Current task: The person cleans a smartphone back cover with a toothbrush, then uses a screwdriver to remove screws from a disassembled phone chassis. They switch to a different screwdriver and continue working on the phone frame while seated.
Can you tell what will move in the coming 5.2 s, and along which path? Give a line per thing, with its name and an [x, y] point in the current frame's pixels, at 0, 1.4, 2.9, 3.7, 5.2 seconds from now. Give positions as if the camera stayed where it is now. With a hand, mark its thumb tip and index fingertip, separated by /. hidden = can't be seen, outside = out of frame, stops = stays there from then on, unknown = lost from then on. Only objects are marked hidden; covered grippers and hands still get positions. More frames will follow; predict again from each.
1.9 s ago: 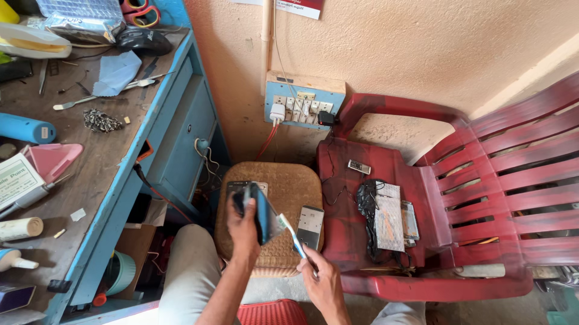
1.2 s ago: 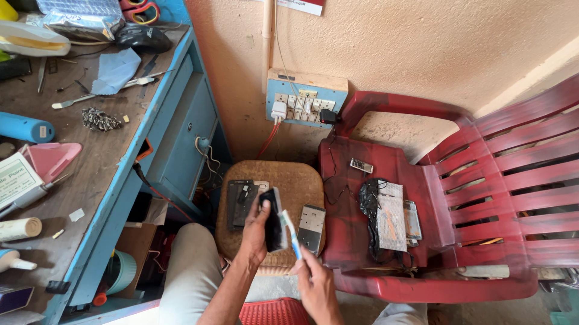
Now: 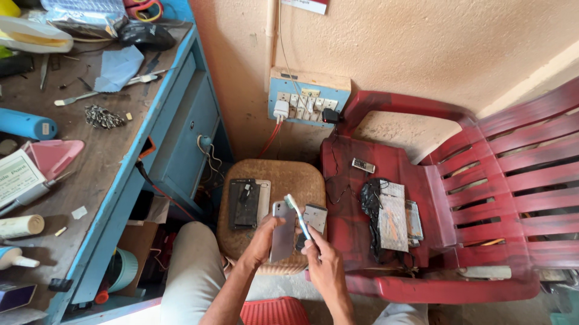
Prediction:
rose-gold smartphone: [283, 231] [283, 228] [264, 215] [268, 219] [290, 231]
blue and white toothbrush: [301, 220] [306, 219] [296, 246] [293, 246] [301, 218]
left hand: [281, 220]/[299, 212] [286, 210]/[286, 199] [248, 197]/[263, 189] [236, 199]/[267, 190] [269, 203]/[304, 207]
right hand: [308, 241]/[308, 224] [310, 239]/[312, 222] [307, 266]/[306, 249] [300, 263]/[301, 251] [305, 241]/[307, 231]

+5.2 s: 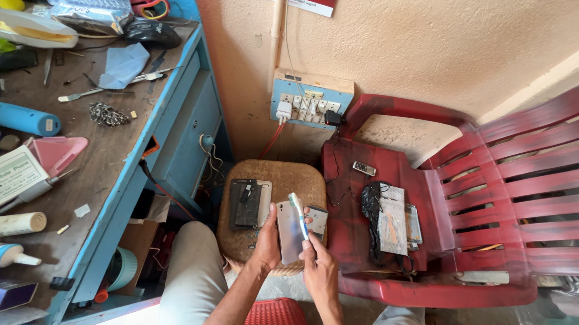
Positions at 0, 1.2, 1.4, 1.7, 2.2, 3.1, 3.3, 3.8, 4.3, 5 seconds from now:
rose-gold smartphone: [290, 232] [279, 223] [282, 226] [275, 222] [277, 222] [283, 227] [283, 227] [277, 221] [274, 218] [269, 219]
blue and white toothbrush: [301, 219] [303, 235] [300, 211] [300, 234] [300, 227] [285, 218] [284, 218] [279, 238] [284, 258] [300, 252]
left hand: [270, 203]/[305, 208] [254, 198]/[282, 192] [258, 198]/[288, 195] [249, 197]/[277, 191] [251, 197]/[281, 193] [262, 202]/[285, 193] [264, 201]/[286, 193] [255, 197]/[276, 187] [249, 196]/[272, 185] [240, 197]/[266, 186]
right hand: [305, 242]/[307, 233] [310, 255]/[308, 254] [306, 230]/[302, 224] [308, 256]/[305, 253] [308, 246]/[306, 242] [291, 240]/[292, 225] [291, 239]/[291, 223] [289, 258]/[289, 244] [293, 276]/[295, 262] [307, 271]/[308, 259]

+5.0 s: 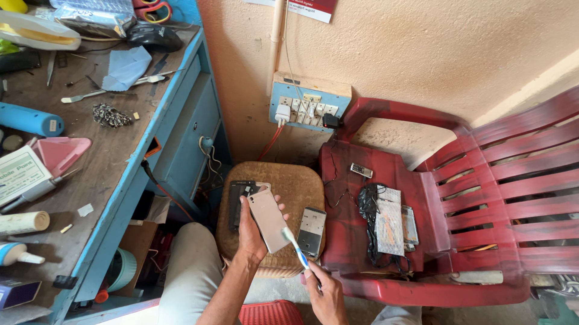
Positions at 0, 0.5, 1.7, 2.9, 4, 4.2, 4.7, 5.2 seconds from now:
rose-gold smartphone: [269, 220] [272, 223] [279, 228] [285, 232] [282, 230] [281, 231] [279, 229] [275, 227]
blue and white toothbrush: [299, 253] [296, 253] [296, 225] [299, 220] [282, 225] [281, 232] [282, 239] [282, 241]
left hand: [240, 198]/[266, 187] [245, 199]/[270, 189] [255, 199]/[284, 195] [266, 201]/[295, 208] [260, 204]/[285, 198] [258, 202]/[285, 196] [256, 201]/[283, 195] [251, 199]/[278, 194]
right hand: [307, 272]/[308, 260] [304, 273]/[305, 262] [302, 247]/[301, 238] [304, 242]/[302, 235] [289, 246]/[288, 240] [289, 252]/[287, 247] [289, 259]/[288, 258] [291, 260]/[292, 256]

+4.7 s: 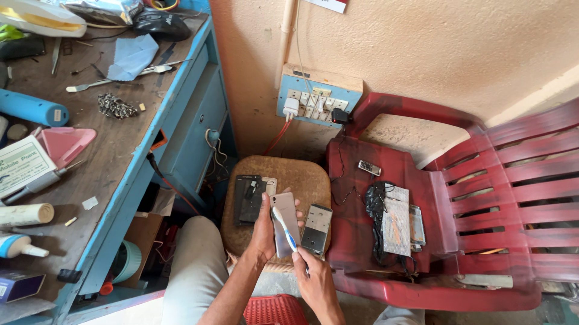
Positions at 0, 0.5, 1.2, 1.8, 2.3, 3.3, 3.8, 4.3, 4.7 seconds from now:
blue and white toothbrush: [288, 234] [288, 235] [289, 235] [304, 246] [300, 247] [305, 219] [306, 254] [305, 252] [301, 249]
left hand: [263, 195]/[289, 190] [258, 193]/[284, 188] [259, 192]/[285, 188] [252, 192]/[283, 188] [250, 192]/[286, 192] [265, 196]/[298, 198] [251, 193]/[283, 191] stops
right hand: [295, 254]/[294, 253] [297, 255]/[298, 251] [298, 256]/[298, 255] [313, 269]/[311, 266] [311, 269]/[308, 265] [311, 242]/[310, 231] [314, 280]/[312, 271] [314, 275]/[313, 268] [307, 273]/[307, 266]

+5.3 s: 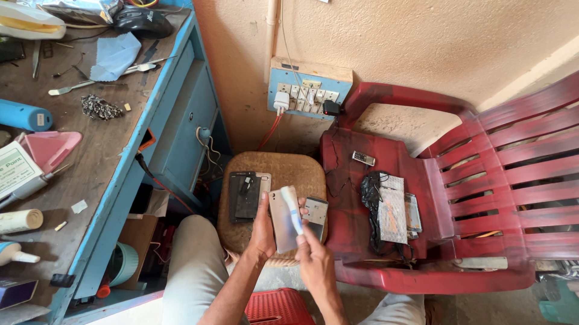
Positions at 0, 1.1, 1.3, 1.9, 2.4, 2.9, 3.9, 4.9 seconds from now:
rose-gold smartphone: [286, 219] [283, 221] [283, 221] [280, 220] [281, 220] [278, 218] [269, 211] [270, 210]
blue and white toothbrush: [295, 215] [299, 214] [299, 216] [300, 223] [306, 246] [307, 248] [293, 256] [291, 257]
left hand: [261, 195]/[294, 193] [263, 192]/[294, 192] [262, 191]/[291, 187] [258, 191]/[287, 186] [253, 192]/[284, 186] [250, 193]/[285, 192] [240, 192]/[271, 185] [250, 189]/[273, 184]
right hand: [300, 236]/[300, 221] [305, 239]/[305, 218] [304, 238]/[304, 221] [309, 249]/[309, 232] [313, 270]/[312, 255] [312, 272]/[312, 255] [304, 278]/[301, 263] [301, 278]/[298, 265]

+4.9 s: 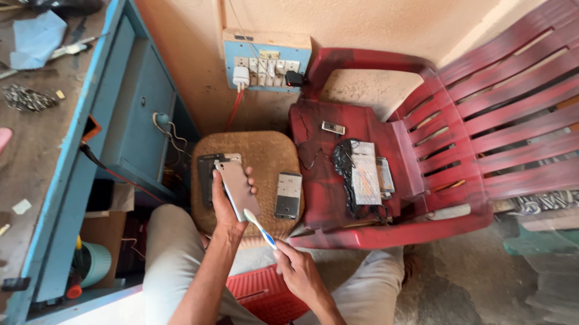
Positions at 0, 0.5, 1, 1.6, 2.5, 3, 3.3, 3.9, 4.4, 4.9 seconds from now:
rose-gold smartphone: [238, 190] [232, 188] [245, 195] [253, 197] [217, 180] [221, 180] [224, 180] [225, 175] [223, 183] [223, 183]
blue and white toothbrush: [264, 233] [255, 228] [269, 207] [259, 194] [259, 177] [250, 186] [250, 186] [250, 186] [248, 181] [261, 181]
left hand: [213, 170]/[238, 163] [219, 180]/[238, 177] [234, 180]/[249, 177] [244, 184]/[245, 169] [214, 178]/[200, 163] [217, 183]/[202, 163] [222, 183]/[207, 162] [228, 176]/[220, 161] [259, 205]/[245, 195] [261, 200]/[254, 192]
right hand: [276, 252]/[273, 241] [267, 247]/[262, 237] [277, 231]/[274, 224] [265, 220]/[263, 215] [259, 207]/[260, 186] [353, 168]/[358, 170] [385, 200]/[393, 204] [374, 202]/[381, 196] [370, 202]/[378, 198] [388, 196]/[391, 196]

